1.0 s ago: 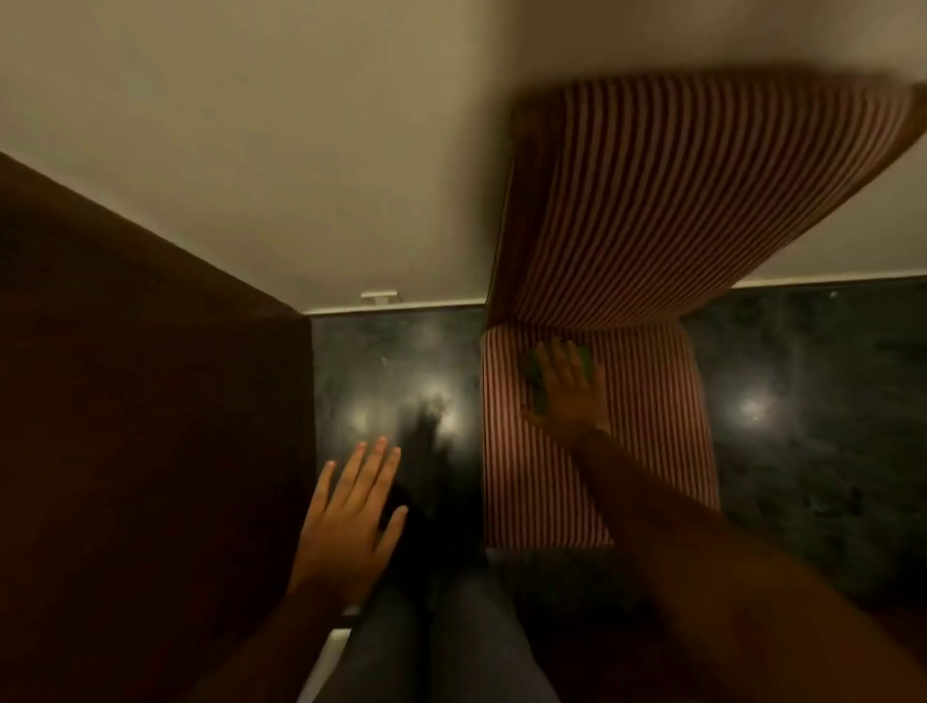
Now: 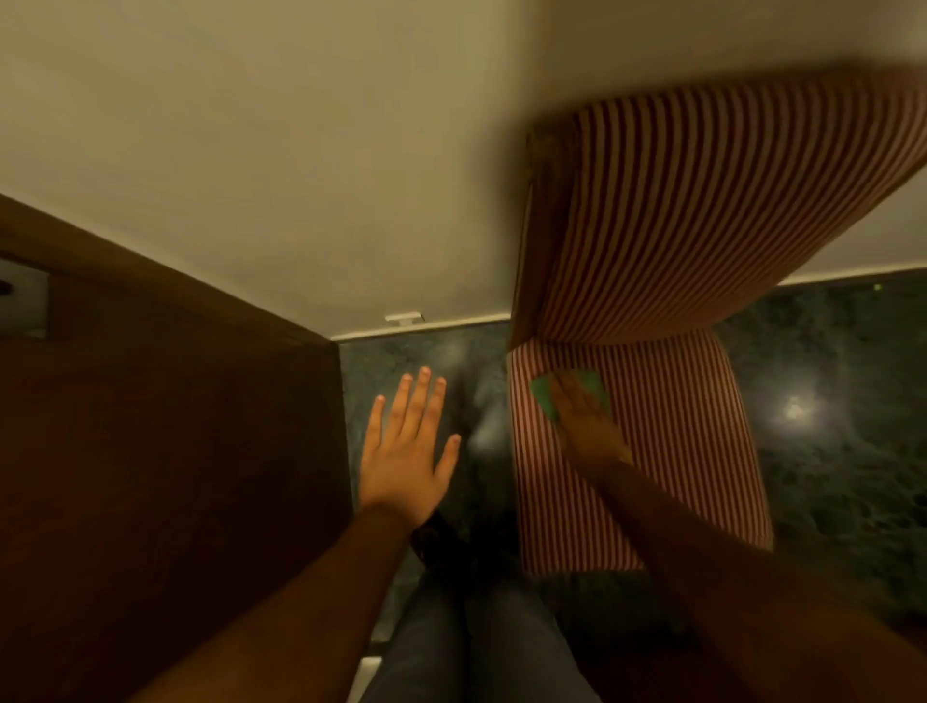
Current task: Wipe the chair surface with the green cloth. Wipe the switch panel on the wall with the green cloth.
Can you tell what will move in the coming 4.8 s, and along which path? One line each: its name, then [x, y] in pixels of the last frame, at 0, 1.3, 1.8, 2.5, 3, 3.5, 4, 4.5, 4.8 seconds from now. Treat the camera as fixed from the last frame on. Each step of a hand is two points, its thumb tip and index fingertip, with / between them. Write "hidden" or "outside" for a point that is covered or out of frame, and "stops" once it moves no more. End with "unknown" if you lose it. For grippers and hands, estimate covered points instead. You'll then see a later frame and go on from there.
green cloth: [569, 394] outside outside outside outside outside outside hidden outside

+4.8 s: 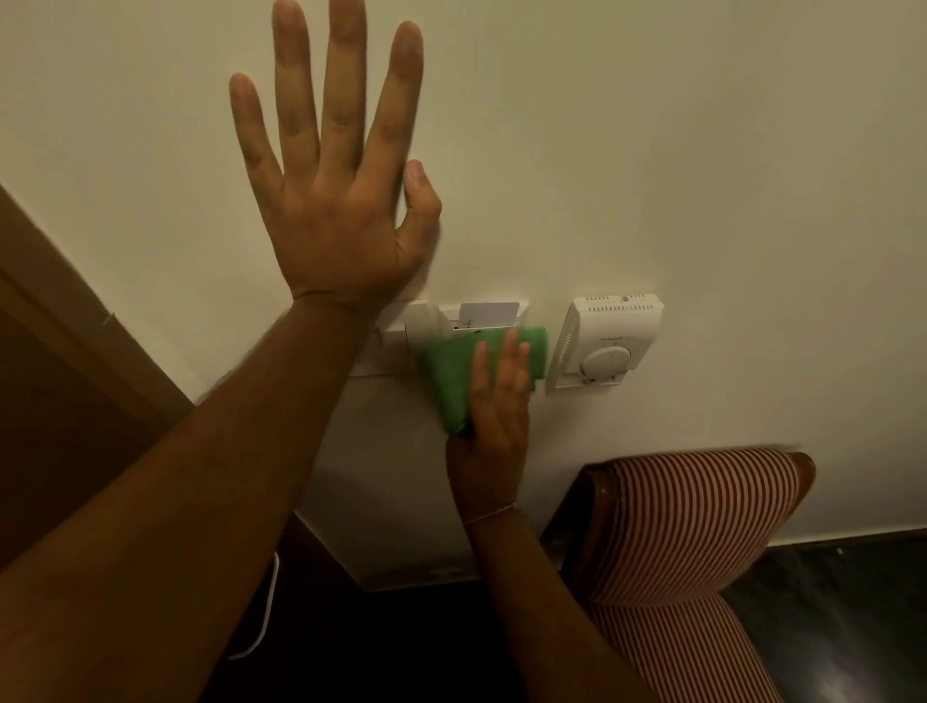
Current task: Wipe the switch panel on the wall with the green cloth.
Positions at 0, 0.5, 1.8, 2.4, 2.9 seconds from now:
green cloth: [479, 367] [484, 360] [428, 393] [646, 339] [642, 637]
left hand: [391, 142]/[359, 39] [390, 141]/[354, 42] [393, 145]/[356, 54] [435, 260]/[384, 151] [561, 649]/[541, 585]
right hand: [480, 395]/[498, 341] [480, 378]/[503, 333] [413, 411]/[431, 368] [627, 368]/[683, 302] [654, 693]/[659, 615]

